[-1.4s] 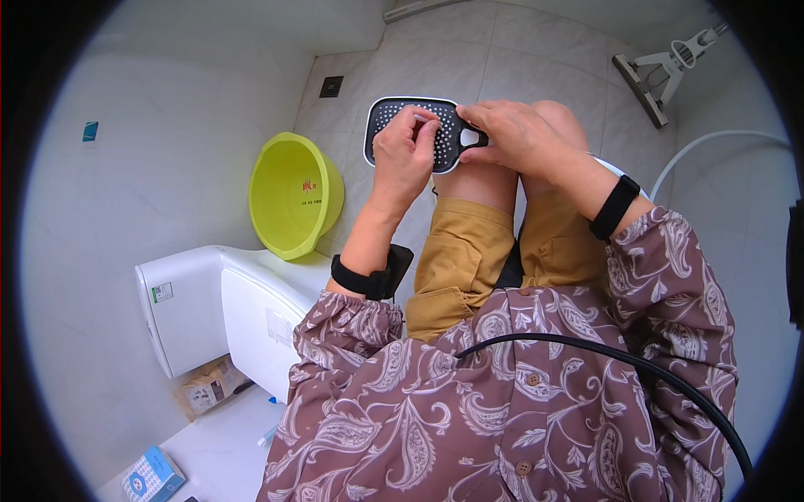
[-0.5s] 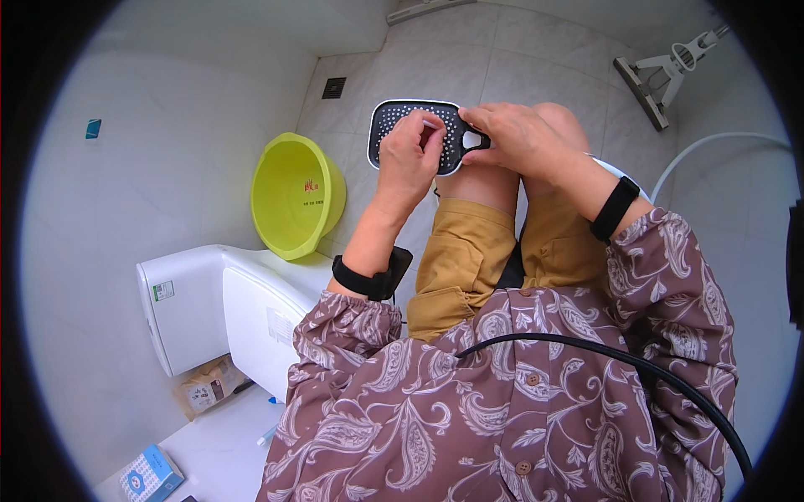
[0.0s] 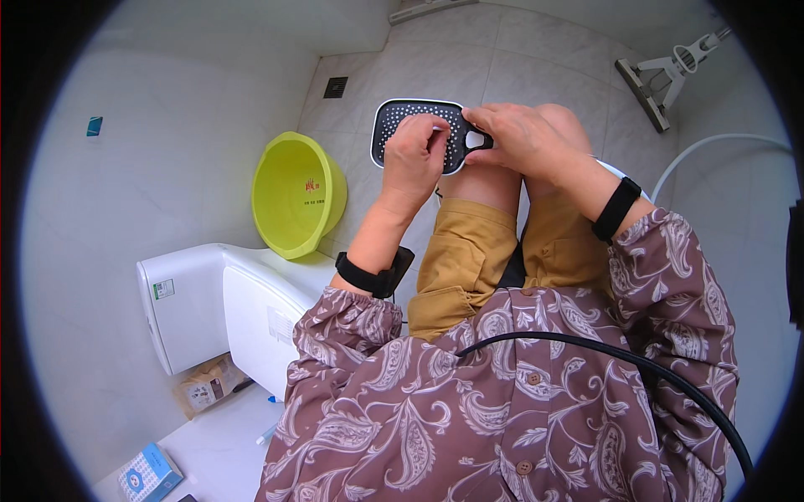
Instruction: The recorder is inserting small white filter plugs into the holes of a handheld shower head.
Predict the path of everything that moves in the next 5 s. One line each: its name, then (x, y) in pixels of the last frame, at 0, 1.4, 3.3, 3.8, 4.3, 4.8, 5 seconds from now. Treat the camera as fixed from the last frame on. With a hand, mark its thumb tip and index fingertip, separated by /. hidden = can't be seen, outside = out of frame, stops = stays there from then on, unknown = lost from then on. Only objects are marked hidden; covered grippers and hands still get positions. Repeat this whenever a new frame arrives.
small white plug stick: (437, 128) (433, 123) (415, 119) (421, 118) (428, 117) (441, 118) (437, 113)
left hand: (443, 131)/(443, 126) (443, 127)/(443, 124) (426, 120)/(416, 108) (432, 119)/(424, 108) (439, 118)/(435, 109) (438, 117)/(437, 109) (427, 112)/(432, 107)
right hand: (472, 156)/(468, 119) (475, 156)/(466, 115) (467, 151)/(467, 123) (455, 125)/(450, 108) (459, 119)/(458, 112) (462, 116)/(458, 112) (463, 110)/(461, 111)

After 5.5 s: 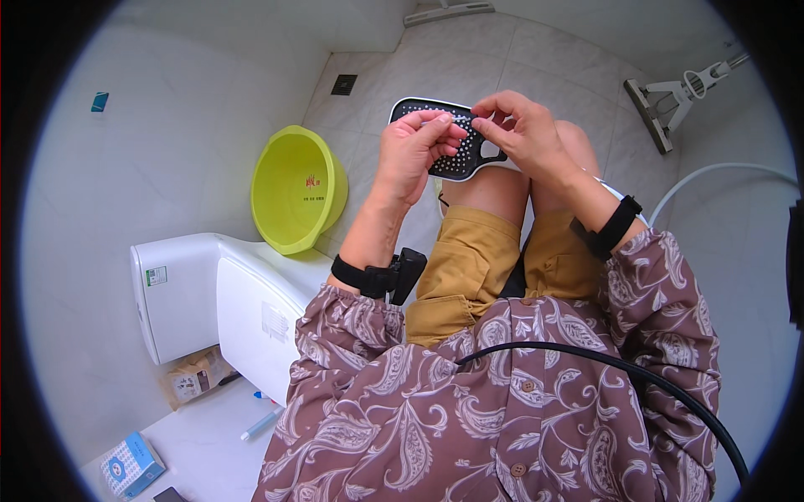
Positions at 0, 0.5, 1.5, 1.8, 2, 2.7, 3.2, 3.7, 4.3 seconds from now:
handheld shower head with black face: (462, 147) (462, 147) (462, 147) (462, 147) (462, 147) (466, 141) (473, 139) (478, 138) (479, 141)
small white plug stick: (457, 119) (464, 121) (448, 121) (447, 119) (436, 119) (440, 118) (447, 111) (453, 111) (459, 118)
left hand: (444, 115)/(451, 115) (458, 119)/(460, 121) (455, 122)/(460, 116) (452, 118)/(458, 116) (446, 116)/(450, 114) (451, 122)/(454, 124) (458, 120)/(457, 123) (461, 121)/(459, 121) (464, 126)/(460, 120)
right hand: (478, 119)/(477, 111) (481, 122)/(483, 115) (479, 121)/(479, 119) (481, 123)/(481, 117) (487, 112)/(488, 113) (492, 163)/(482, 126) (494, 162)/(481, 131) stops

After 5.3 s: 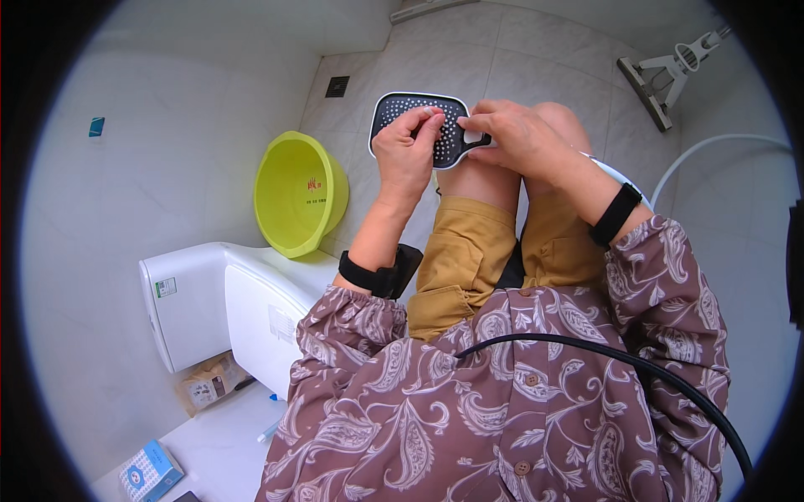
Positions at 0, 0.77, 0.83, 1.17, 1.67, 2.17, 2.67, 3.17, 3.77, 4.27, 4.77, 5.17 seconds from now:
small white plug stick: (435, 110) (423, 111) (427, 111) (431, 112) (436, 111) (441, 113) (441, 113) (405, 114) (418, 115) (425, 116) stops
left hand: (438, 116)/(440, 112) (427, 111)/(433, 116) (430, 112)/(435, 117) (436, 114)/(440, 117) (441, 115)/(445, 116) (448, 120)/(444, 119) (446, 121)/(446, 119) (416, 114)/(420, 113) (430, 118)/(433, 113) (437, 122)/(433, 118) stops

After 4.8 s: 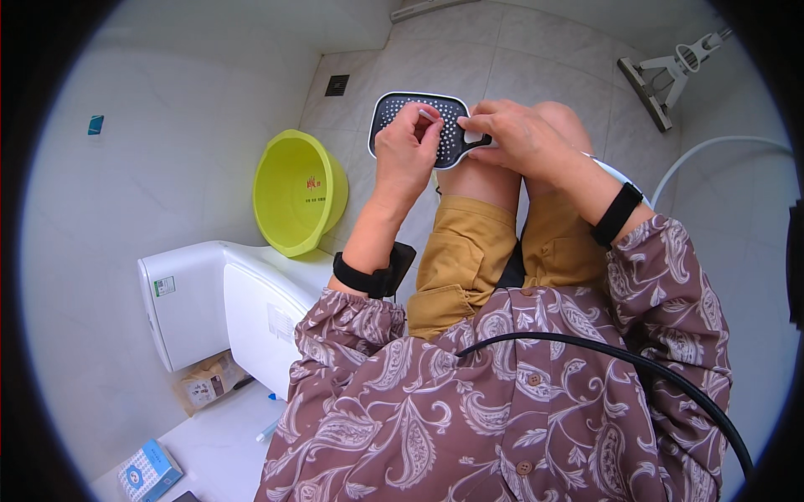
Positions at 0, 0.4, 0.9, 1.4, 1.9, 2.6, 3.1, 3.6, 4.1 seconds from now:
small white plug stick: (427, 115) (429, 119) (430, 122) (415, 114) (412, 111) (417, 126) (431, 120) (422, 116) (408, 113)
left hand: (439, 123)/(435, 118) (439, 124)/(436, 118) (439, 128)/(437, 122) (431, 119)/(431, 115) (424, 113)/(424, 111) (429, 119)/(428, 118) (435, 123)/(435, 115) (430, 118)/(433, 113) (422, 116)/(423, 114)
right hand: (478, 152)/(462, 125) (477, 152)/(463, 127) (477, 153)/(463, 125) (481, 152)/(463, 123) (474, 153)/(456, 120) (455, 124)/(458, 118) (453, 129)/(454, 123) (455, 124)/(454, 118) (462, 151)/(452, 123)

